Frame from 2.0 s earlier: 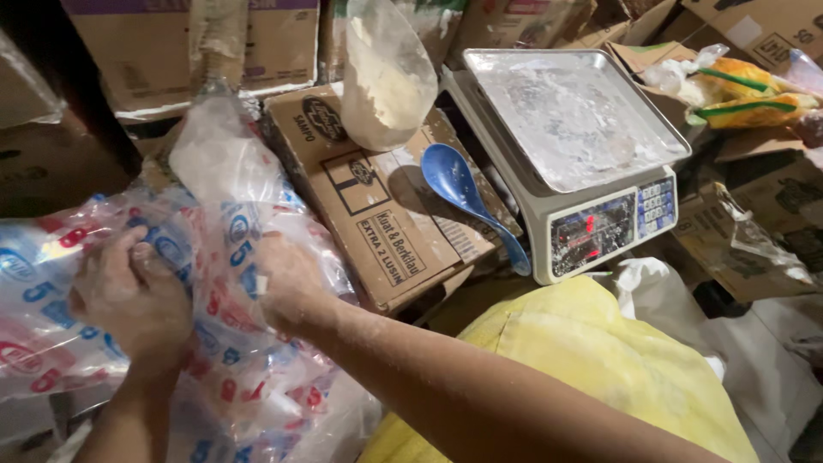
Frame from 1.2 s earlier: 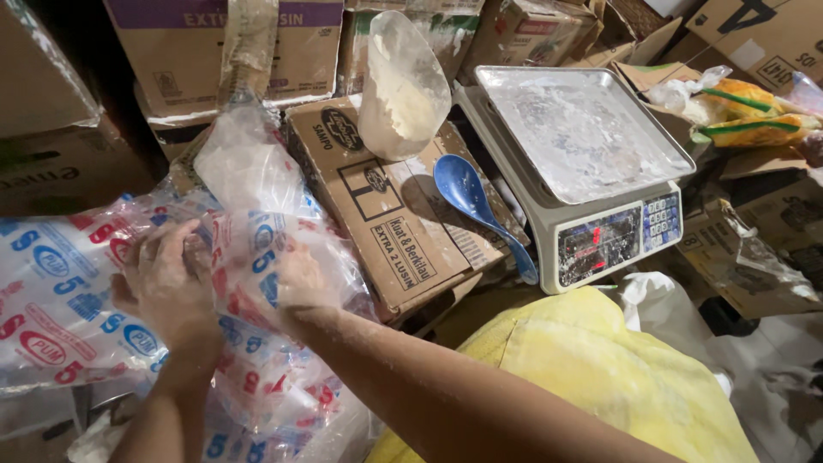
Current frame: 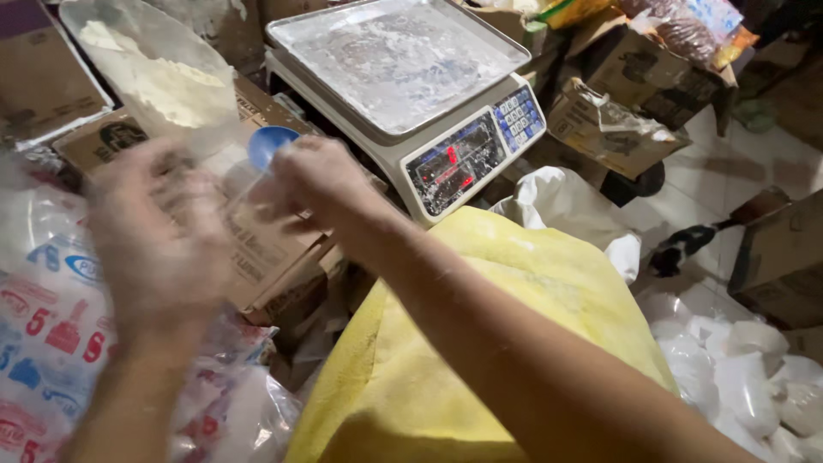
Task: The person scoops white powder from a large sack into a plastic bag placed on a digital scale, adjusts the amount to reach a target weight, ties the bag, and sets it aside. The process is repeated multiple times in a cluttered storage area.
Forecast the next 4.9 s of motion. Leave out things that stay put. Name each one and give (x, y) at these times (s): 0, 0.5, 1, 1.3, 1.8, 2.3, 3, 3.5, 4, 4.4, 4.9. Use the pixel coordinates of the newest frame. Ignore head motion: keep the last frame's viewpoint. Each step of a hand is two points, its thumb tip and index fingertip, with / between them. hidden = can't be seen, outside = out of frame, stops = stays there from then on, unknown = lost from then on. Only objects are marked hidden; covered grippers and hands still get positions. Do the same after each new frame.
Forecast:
clear plastic bag: (219, 161) (447, 125) (493, 169) (514, 190) (511, 209) (492, 205) (509, 183) (509, 198) (491, 193) (447, 182) (331, 167)
left hand: (198, 184)/(182, 160) (371, 184)/(325, 159) (398, 221)/(369, 220) (392, 212)/(388, 220) (421, 213)/(410, 209) (500, 220)/(494, 221) (463, 159)/(469, 175) (479, 136)/(465, 161) (449, 178)/(454, 162) (400, 184)/(432, 152) (283, 193)/(295, 163)
right hand: (284, 170)/(267, 176) (587, 66)/(539, 60) (620, 157)/(631, 149) (654, 168)/(648, 158) (609, 199)/(644, 171) (493, 199)/(482, 214) (563, 178)/(535, 173) (573, 181)/(549, 166) (518, 202)/(509, 186) (471, 220)/(443, 158) (274, 88)/(274, 76)

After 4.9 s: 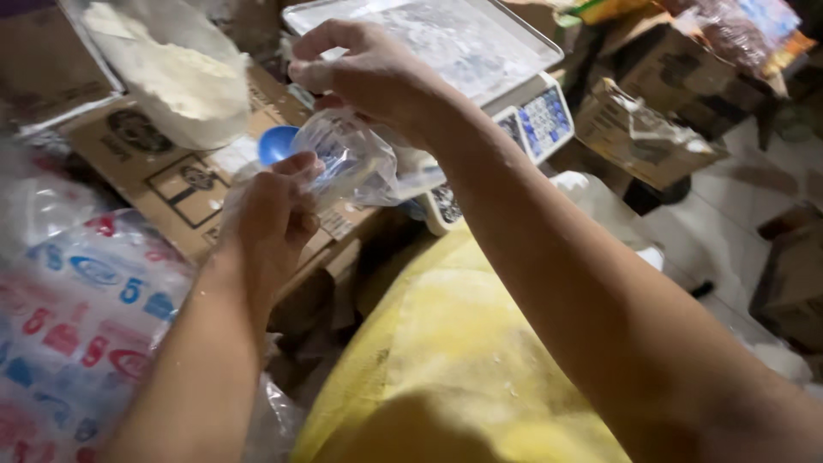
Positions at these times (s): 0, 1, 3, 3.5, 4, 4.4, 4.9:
clear plastic bag: (350, 161) (246, 160) (421, 96) (458, 68) (490, 43) (441, 84) (441, 84)
translucent plastic scoop: (174, 71) (185, 60) outside (578, 53) (554, 119) (543, 122) (550, 126)
left hand: (298, 185)/(313, 153) (204, 187)/(232, 159) (376, 21)/outside unknown
right hand: (297, 73)/(299, 59) (239, 60)/(231, 68) outside (648, 9)/(615, 42) (605, 104)/(580, 123) (589, 107)/(572, 126) (593, 109)/(579, 122)

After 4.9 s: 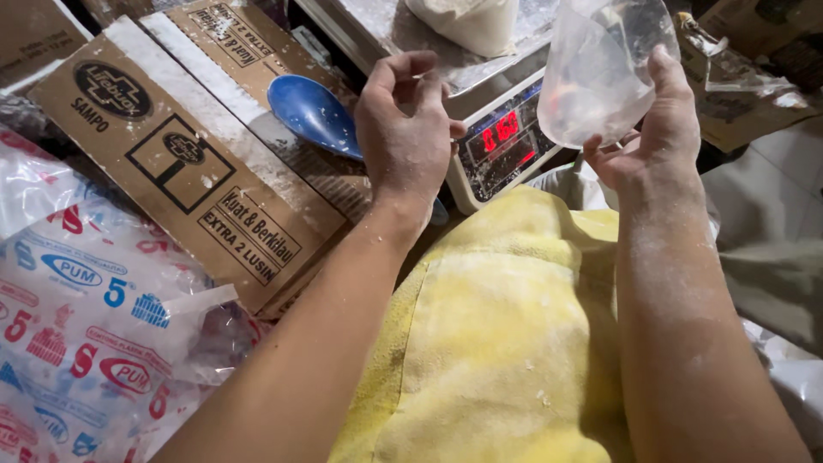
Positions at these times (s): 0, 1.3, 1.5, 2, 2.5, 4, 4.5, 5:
translucent plastic scoop: (602, 75) (594, 88) (598, 102) (680, 155) (700, 197) hidden hidden hidden
large white sack of powder: (579, 186) (579, 186) (579, 186) (579, 186) (682, 194) (681, 195) (662, 185) (654, 194)
left hand: (435, 67)/(435, 60) (447, 120)/(455, 112) (487, 121)/(496, 116) (626, 172)/(626, 167) (659, 177)/(647, 157) (630, 176)/(617, 158) (624, 190)/(608, 152) (610, 193)/(599, 155)
right hand: (661, 51)/(637, 69) (647, 68)/(621, 84) (655, 75)/(628, 83) (738, 126)/(716, 129) (748, 196)/(735, 208) (646, 212)/(662, 188) (591, 258)/(597, 250) (562, 268)/(561, 263)

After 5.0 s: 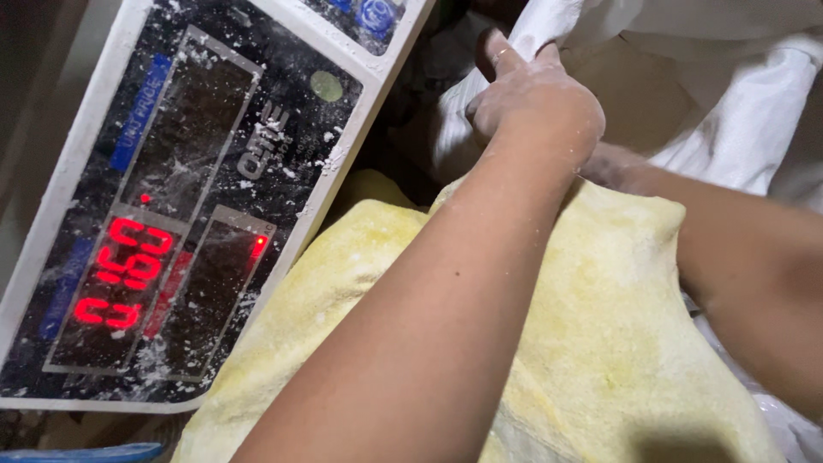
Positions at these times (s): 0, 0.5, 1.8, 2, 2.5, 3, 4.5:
translucent plastic scoop: hidden hidden (589, 112) (598, 115) (636, 110) (645, 105) hidden
large white sack of powder: (649, 96) (665, 112) (679, 89) (686, 105) (696, 104) (725, 159) (599, 334)
left hand: (566, 121)/(533, 38) (580, 113)/(558, 29) (563, 133)/(531, 31) (552, 156)/(524, 49) (559, 193)/(526, 93) (584, 228)/(556, 135) unknown
right hand: (573, 173)/(572, 162) (609, 93)/(610, 78) (590, 115)/(589, 86) (616, 117)/(626, 71) (683, 102)/(699, 51) (746, 120)/(736, 101) unknown

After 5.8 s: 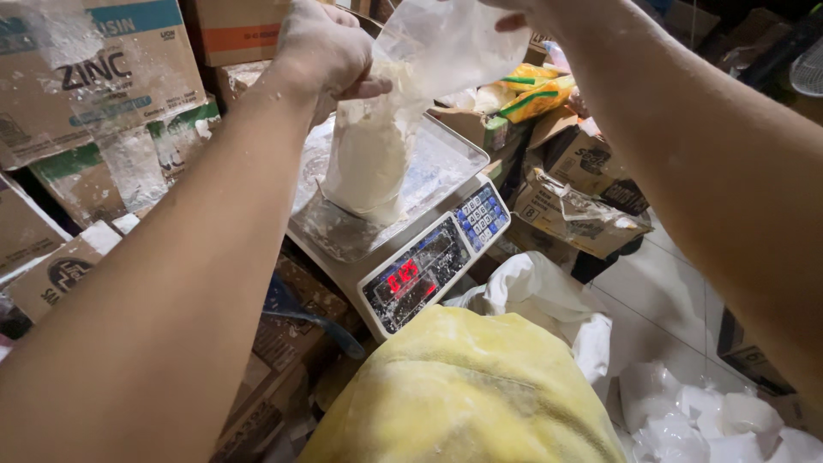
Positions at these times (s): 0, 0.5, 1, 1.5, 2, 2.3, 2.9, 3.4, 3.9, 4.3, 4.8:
translucent plastic scoop: hidden (477, 83) (477, 87) (475, 83) (417, 62) (424, 67) (486, 110) (507, 187) (496, 297) (490, 300) (487, 301)
left hand: (363, 61)/(374, 53) (366, 46)/(375, 43) (371, 65)/(371, 72) (362, 61)/(361, 67) (302, 46)/(302, 52) (290, 64)/(289, 68) (323, 150)/(325, 155) (378, 203)/(375, 205) (452, 284)/(433, 239) (472, 254)/(442, 221) (479, 273)/(452, 243)

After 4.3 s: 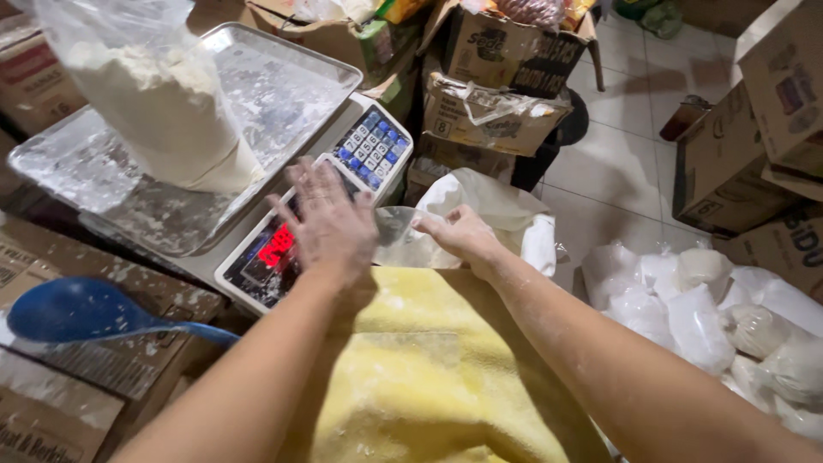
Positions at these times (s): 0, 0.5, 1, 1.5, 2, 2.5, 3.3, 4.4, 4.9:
translucent plastic scoop: (405, 235) (402, 237) (394, 244) (388, 244) (425, 208) (426, 214) (452, 209) (474, 237) (467, 238)
left hand: (362, 193)/(320, 163) (372, 213)/(339, 186) (375, 247)/(327, 213) (345, 230)/(281, 211) (367, 181)/(328, 146) (417, 182)/(409, 170) (453, 177)/(449, 171) (434, 218)/(402, 196) (435, 221)/(403, 189)
right hand: (417, 224)/(452, 222) (416, 229)/(447, 221) (411, 239)/(435, 225) (413, 238)/(439, 224) (432, 198)/(471, 204) (425, 196)/(458, 196) (455, 186)/(483, 189) (473, 244)/(513, 221) (454, 252)/(488, 226)

